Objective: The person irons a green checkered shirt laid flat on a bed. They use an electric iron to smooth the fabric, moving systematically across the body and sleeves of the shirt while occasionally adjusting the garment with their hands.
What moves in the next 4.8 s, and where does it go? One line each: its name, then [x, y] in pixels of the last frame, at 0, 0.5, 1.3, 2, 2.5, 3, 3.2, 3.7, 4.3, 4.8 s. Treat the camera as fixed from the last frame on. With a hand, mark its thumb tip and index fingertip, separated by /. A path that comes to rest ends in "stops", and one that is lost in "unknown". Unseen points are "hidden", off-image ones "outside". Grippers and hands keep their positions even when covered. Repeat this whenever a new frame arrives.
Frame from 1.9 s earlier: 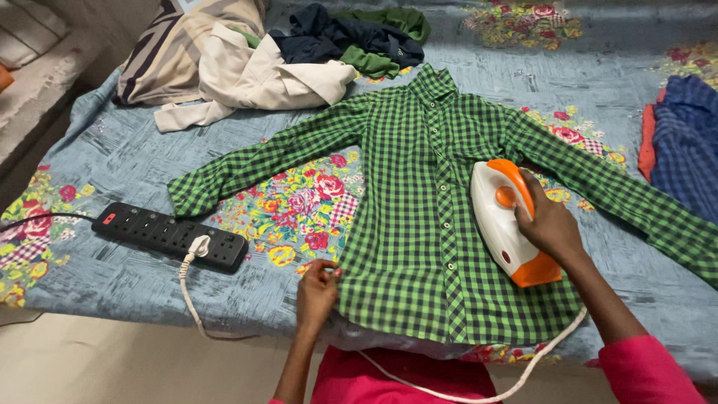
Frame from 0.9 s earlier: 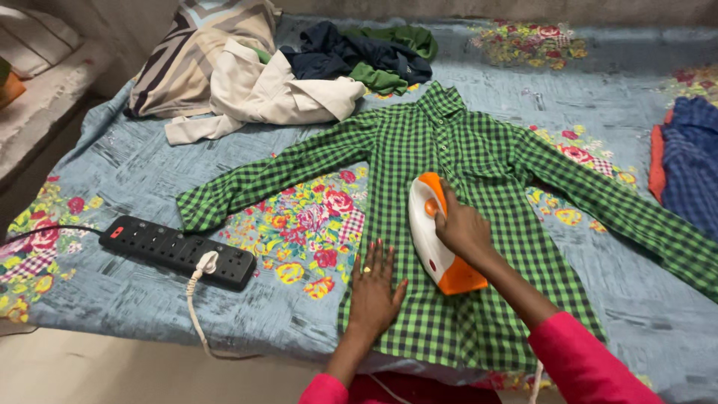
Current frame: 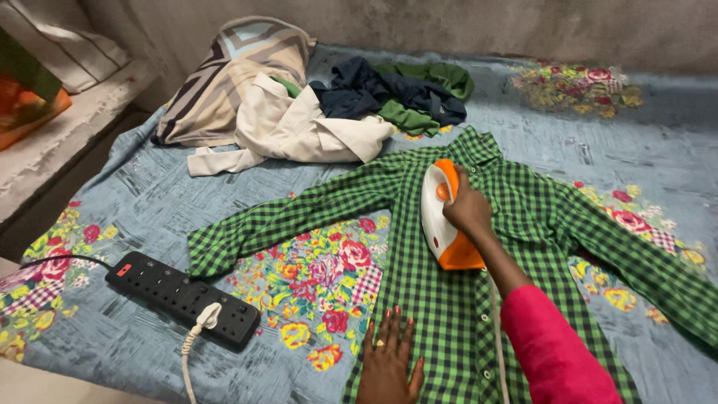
white and orange electric iron: [448, 217] [443, 201] [445, 278] [438, 277] [435, 282] [433, 285] [444, 289] [435, 267] [444, 201] [384, 186]
green checkered shirt: [485, 269] [485, 269] [485, 269] [476, 241] [468, 237] [467, 237] [479, 252] stops
left hand: [423, 361]/[407, 319] [424, 363]/[410, 322] [424, 352]/[417, 315] [227, 239]/[214, 223] [202, 214]/[198, 213] [228, 233]/[197, 212] [207, 253]/[185, 225] [421, 305]/[392, 266] [401, 322]/[406, 282] [406, 320]/[411, 280]
right hand: [450, 201]/[461, 163] [446, 192]/[454, 150] [448, 266]/[445, 220] [438, 269]/[437, 221] [430, 271]/[440, 230] [428, 275]/[437, 234] [436, 278]/[445, 232] [433, 244]/[449, 229] [444, 193]/[440, 165] [390, 177]/[373, 159]

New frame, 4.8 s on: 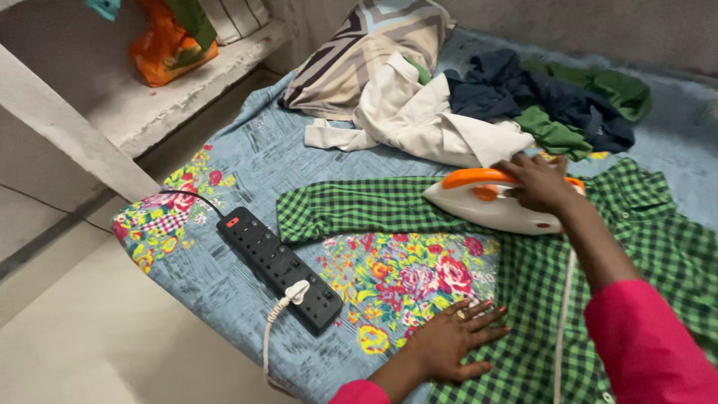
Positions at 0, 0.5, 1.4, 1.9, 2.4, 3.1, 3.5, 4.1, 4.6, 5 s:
white and orange electric iron: [499, 203] [354, 204] [480, 192] [565, 192] [434, 183] [381, 183] [486, 202] [369, 207] [322, 207] [350, 208]
left hand: [489, 369]/[509, 327] [494, 375]/[503, 339] [477, 365]/[498, 328] [481, 361]/[502, 327] [484, 367]/[502, 334] [484, 368]/[481, 346] [483, 366]/[502, 333] [487, 361]/[496, 332] stops
right hand: [510, 195]/[496, 169] [357, 199]/[339, 179] [493, 169]/[478, 158] [589, 182]/[575, 159] [440, 165]/[427, 148] [382, 172]/[365, 152] [496, 195]/[478, 173] [369, 196]/[353, 179] [319, 190]/[302, 169] [349, 196]/[325, 180]

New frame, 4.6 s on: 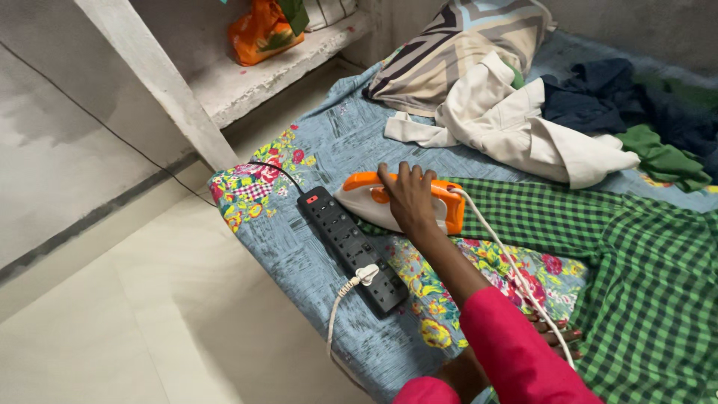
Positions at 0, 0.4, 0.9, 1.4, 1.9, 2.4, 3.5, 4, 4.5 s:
white and orange electric iron: [398, 203] [427, 208] [407, 203] [472, 218] [455, 215] [407, 198] [429, 203] [432, 195] [486, 203]
left hand: [549, 381]/[561, 355] [554, 381]/[563, 355] [546, 384]/[564, 349] [557, 386]/[581, 357] [383, 224]/[370, 189] [380, 229]/[352, 201] [375, 226]/[353, 196] [373, 228]/[355, 199] [372, 229]/[356, 202]
right hand: [398, 187]/[385, 165] [427, 196]/[406, 178] [400, 183]/[386, 163] [473, 207]/[451, 188] [450, 209]/[436, 184] [396, 185]/[387, 164] [437, 195]/[421, 172] [438, 185]/[426, 163] [489, 194]/[474, 171]

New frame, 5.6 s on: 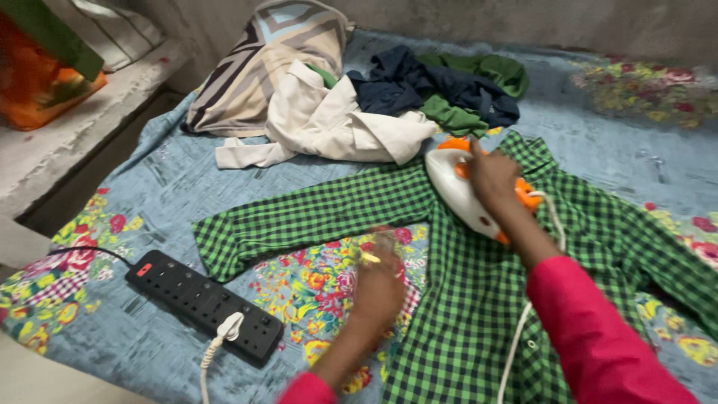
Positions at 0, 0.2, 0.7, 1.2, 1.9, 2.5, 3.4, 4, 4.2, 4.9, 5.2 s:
white and orange electric iron: [473, 189] [468, 203] [493, 261] [497, 195] [503, 200] [503, 200] [503, 200] [503, 200] [503, 200] [498, 191] [566, 246]
green checkered shirt: [510, 276] [510, 276] [510, 276] [510, 276] [510, 276] [510, 276] [529, 326] [514, 314] [511, 292] stops
left hand: [397, 289]/[382, 255] [459, 313]/[454, 269] [457, 310]/[443, 268] [457, 306]/[445, 265] [459, 306]/[446, 267] [453, 373]/[446, 328] outside/[421, 378] outside outside/[482, 398] [534, 363]/[539, 326] [538, 361]/[540, 319]
right hand: [471, 163]/[473, 140] [464, 174]/[475, 143] [494, 238]/[495, 198] [495, 173]/[494, 144] [523, 239]/[538, 251] outside outside outside [575, 386]/[577, 375] [500, 180]/[518, 142] [563, 219]/[587, 183]

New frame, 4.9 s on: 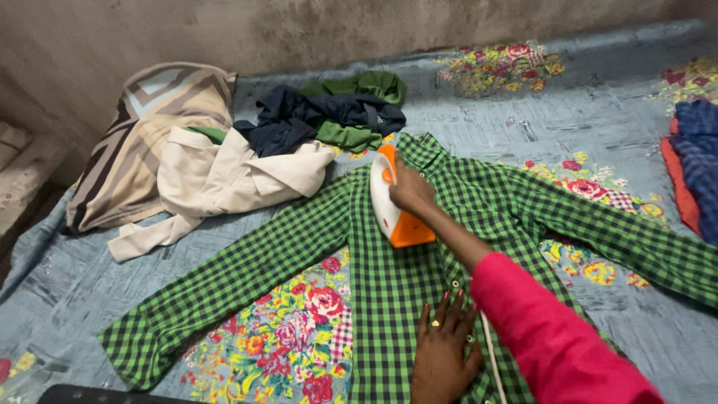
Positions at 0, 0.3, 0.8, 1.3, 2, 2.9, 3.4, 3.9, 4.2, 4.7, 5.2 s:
white and orange electric iron: [398, 198] [463, 228] [498, 251] [468, 199] [475, 227] [501, 186] [626, 216] [560, 189] [513, 174] [536, 185] [686, 231]
left hand: [478, 344]/[472, 308] [480, 341]/[469, 302] [472, 343]/[467, 301] [474, 337]/[466, 299] [475, 342]/[465, 304] [476, 340]/[466, 303] [477, 335]/[467, 300] [465, 258]/[449, 226] [457, 263]/[444, 229] stops
right hand: [398, 186]/[402, 149] [456, 205]/[463, 168] [493, 229]/[499, 194] [464, 183]/[471, 151] [472, 207]/[477, 172] [513, 180]/[487, 148] [656, 212]/[610, 172] [575, 185]/[549, 152] [524, 168]/[497, 139] [551, 177]/[519, 146] [712, 235]/[677, 188]

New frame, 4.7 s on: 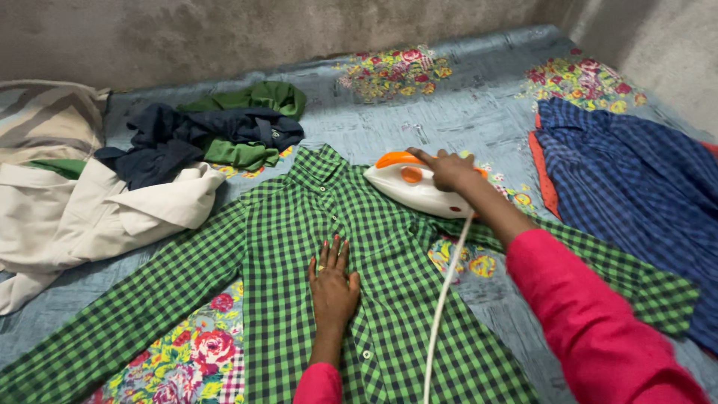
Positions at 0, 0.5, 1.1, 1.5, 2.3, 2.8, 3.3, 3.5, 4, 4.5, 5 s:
white and orange electric iron: [424, 186] [545, 217] [598, 245] [509, 218] [443, 208] [609, 271] [580, 267] [521, 248] [408, 212] [409, 221] [418, 286]
right hand: [439, 176]/[410, 149] [568, 217]/[540, 178] [623, 249]/[598, 204] [530, 212]/[498, 179] [460, 206]/[424, 172] [645, 272]/[593, 221] [613, 265]/[574, 225] [549, 244]/[511, 208] [419, 202]/[395, 167] [403, 199]/[398, 165] [414, 263]/[408, 216]

